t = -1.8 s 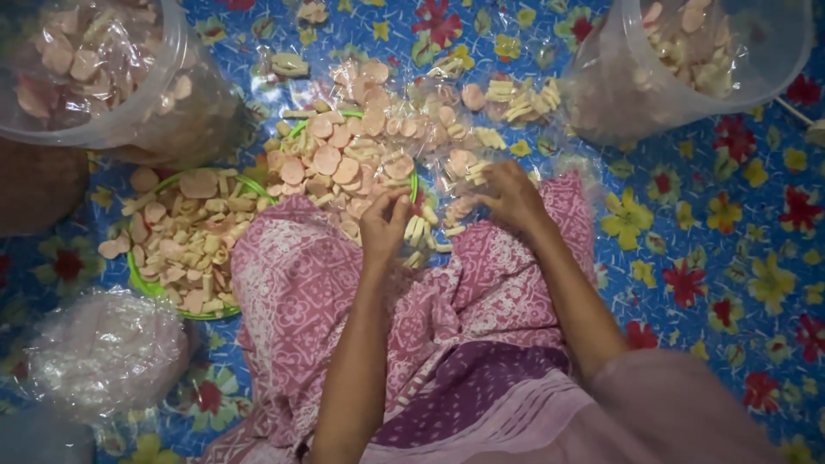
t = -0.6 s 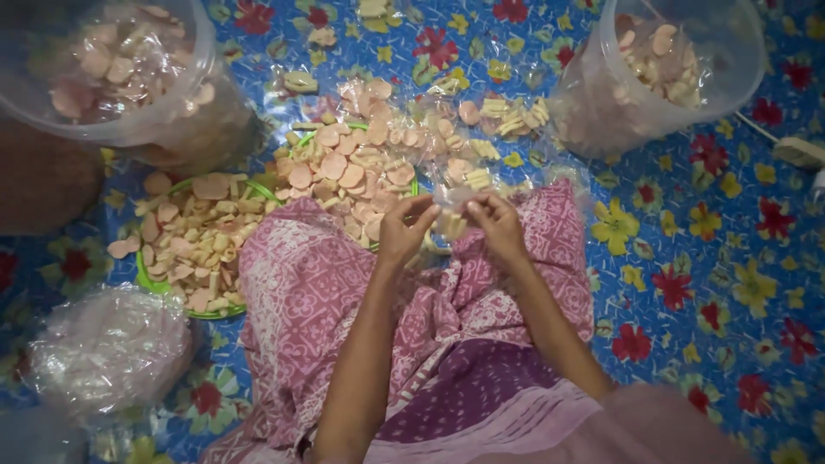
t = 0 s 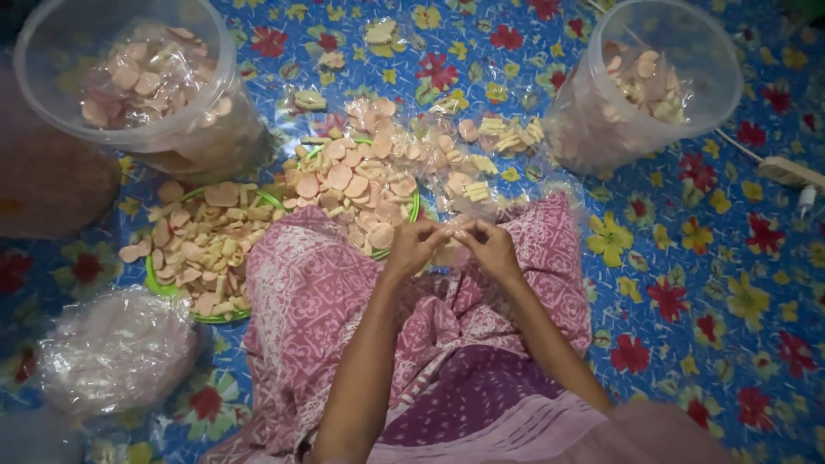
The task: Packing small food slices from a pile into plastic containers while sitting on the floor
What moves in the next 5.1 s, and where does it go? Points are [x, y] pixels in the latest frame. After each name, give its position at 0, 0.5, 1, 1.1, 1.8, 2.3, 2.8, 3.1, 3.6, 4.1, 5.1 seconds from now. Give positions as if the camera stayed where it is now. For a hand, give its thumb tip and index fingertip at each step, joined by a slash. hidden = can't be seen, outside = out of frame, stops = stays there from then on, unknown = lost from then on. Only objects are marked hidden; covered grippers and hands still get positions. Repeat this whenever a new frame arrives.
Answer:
small clear bag of mixed slices: [447, 245] [444, 246] [449, 242] [450, 243] [684, 71] hidden hidden hidden hidden hidden hidden
small clear bag of yellow sticks: [477, 192] [477, 192] [477, 192] [477, 192] [477, 192] [477, 192] [474, 192] [473, 193] [468, 193] [449, 220] [448, 239]
left hand: [449, 233]/[450, 232] [446, 230]/[443, 238] [443, 224]/[442, 238] [441, 220]/[445, 232] [430, 217]/[434, 215] [427, 220]/[430, 215] [430, 222]/[432, 217] [431, 223]/[433, 217] [431, 227]/[432, 220] [457, 247]/[449, 206] [445, 228]/[445, 224]
right hand: [455, 235]/[458, 231] [455, 238]/[460, 236] [461, 234]/[463, 233] [463, 235]/[464, 232] [687, 93]/[697, 67] [492, 203]/[491, 183] [481, 202]/[489, 179] [487, 205]/[484, 188] [487, 204]/[485, 180] [466, 226]/[463, 205] [452, 227]/[454, 224]

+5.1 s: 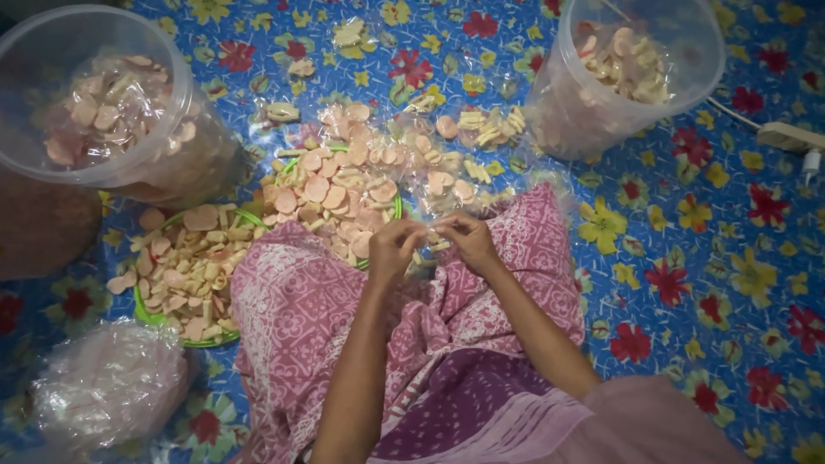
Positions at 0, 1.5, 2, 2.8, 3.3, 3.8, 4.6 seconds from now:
small clear bag of yellow sticks: [432, 241] [426, 241] [424, 242] [423, 245] [422, 244] [419, 240] [626, 58]
left hand: [426, 232]/[425, 228] [419, 231]/[413, 234] [414, 228]/[410, 231] [419, 226]/[414, 232] [409, 221]/[408, 231] [390, 216]/[389, 207] [403, 222]/[406, 218]
right hand: [434, 229]/[436, 226] [433, 232]/[434, 231] [434, 232]/[440, 231] [431, 231]/[434, 230] [437, 230]/[441, 230] [439, 229]/[441, 225] [577, 135]/[585, 126]

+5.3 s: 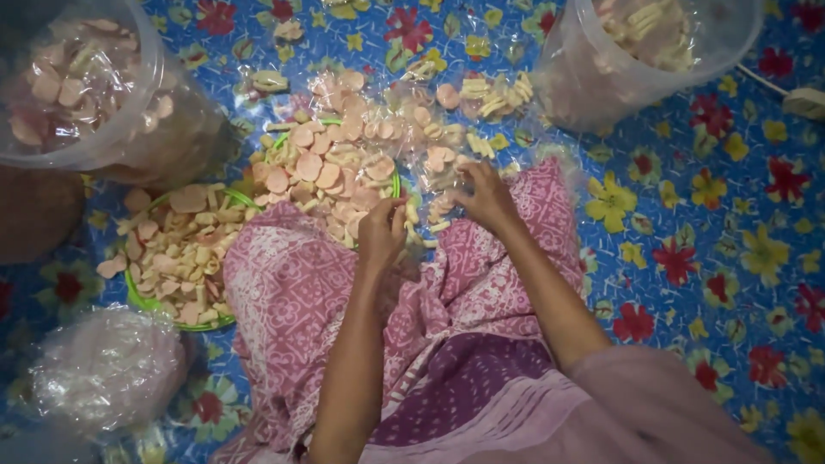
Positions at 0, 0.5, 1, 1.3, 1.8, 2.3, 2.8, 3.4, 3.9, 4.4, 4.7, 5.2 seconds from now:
small clear bag of pink slices: [443, 161] [442, 163] [437, 184] [435, 210] [424, 212] [425, 220] [431, 235] [430, 229] stops
left hand: [401, 208]/[404, 202] [403, 209]/[406, 202] [406, 209]/[406, 202] [416, 209]/[402, 193] [402, 206]/[401, 208] [402, 206]/[402, 212] [422, 220]/[420, 218] [420, 214]/[415, 215] [419, 214]/[411, 217] [412, 209]/[406, 213] stops
right hand: [449, 203]/[457, 172] [450, 191]/[454, 187] [462, 174]/[462, 176] [463, 182]/[461, 188] [444, 200]/[448, 182] [430, 216]/[440, 177] [430, 216]/[432, 210] [433, 206]/[435, 200] [435, 206]/[438, 202] [438, 199]/[436, 196] [442, 203]/[447, 201] [444, 199]/[446, 198]

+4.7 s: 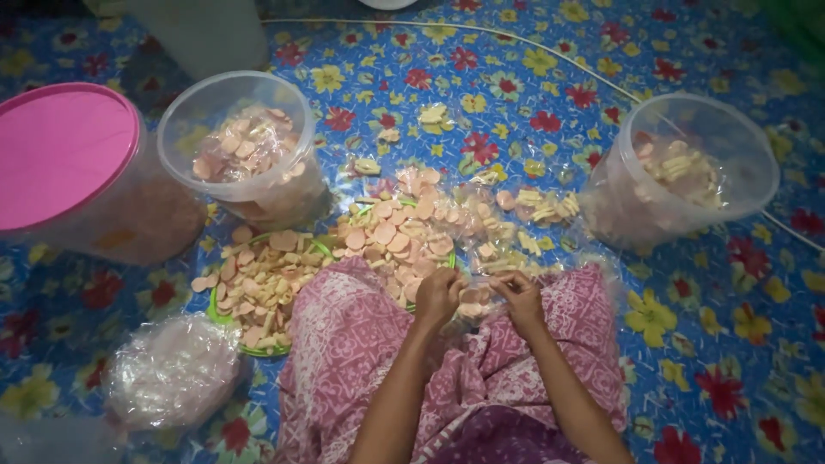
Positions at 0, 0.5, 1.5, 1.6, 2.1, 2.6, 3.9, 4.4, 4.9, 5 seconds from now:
small clear bag of pink slices: [474, 299] [476, 300] [689, 166] [699, 165] hidden hidden hidden hidden hidden hidden
left hand: [466, 281]/[458, 285] [465, 277]/[457, 284] [456, 282]/[457, 286] [456, 282]/[455, 290] [443, 274]/[440, 277] [447, 283]/[447, 275] [462, 292]/[460, 276] [476, 294]/[476, 293] stops
right hand: [491, 282]/[496, 282] [494, 279]/[496, 279] [724, 181]/[734, 182] [739, 177]/[744, 176] [523, 269]/[525, 257] [475, 319]/[484, 303] [488, 287]/[489, 282] [479, 300]/[482, 287] [481, 300]/[482, 297] [479, 298]/[481, 297]

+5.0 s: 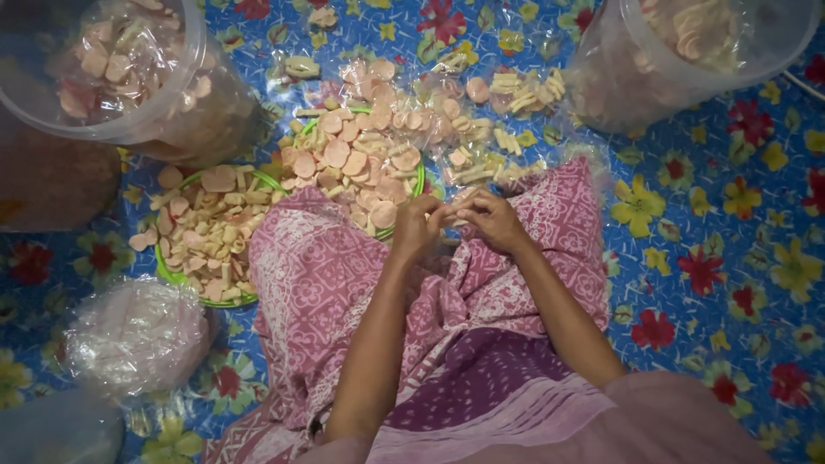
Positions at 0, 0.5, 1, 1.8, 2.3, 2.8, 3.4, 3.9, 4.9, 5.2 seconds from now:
small clear bag of pale slices: [447, 220] [448, 219] [449, 220] [696, 29] hidden hidden hidden hidden hidden hidden
small clear bag of mixed slices: hidden hidden hidden [467, 169] [467, 169] [456, 163] [449, 198] [440, 223] stops
left hand: [451, 208]/[446, 211] [445, 206]/[435, 213] [441, 214]/[435, 192] [429, 209]/[429, 201] [403, 189]/[401, 178] [412, 194]/[410, 182] [438, 193]/[418, 170] [436, 207]/[434, 207] [437, 213]/[432, 216] [439, 209]/[433, 215]
right hand: [456, 214]/[458, 212] [459, 212]/[462, 211] [463, 215]/[467, 211] [680, 105]/[686, 85] [471, 193]/[472, 182] [448, 181]/[450, 174] [473, 177]/[472, 174] [446, 214]/[449, 204] [450, 209]/[456, 209] [452, 207]/[459, 207]

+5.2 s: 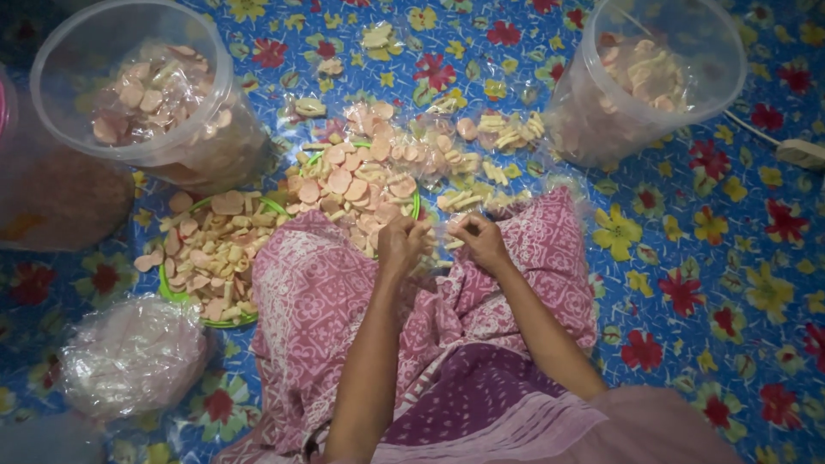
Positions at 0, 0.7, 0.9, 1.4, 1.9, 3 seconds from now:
small clear bag of mixed slices: [437, 242] [632, 85] [663, 67] hidden hidden hidden
left hand: [436, 229]/[431, 236] [423, 220]/[419, 213] [422, 221]/[423, 217] [421, 225]/[420, 218] [424, 227]/[422, 220] [432, 229]/[420, 211]
right hand: [448, 230]/[454, 231] [651, 94]/[657, 86] [715, 64]/[711, 50] [500, 207]/[496, 192] [465, 213]/[469, 189] [458, 217]/[460, 203]

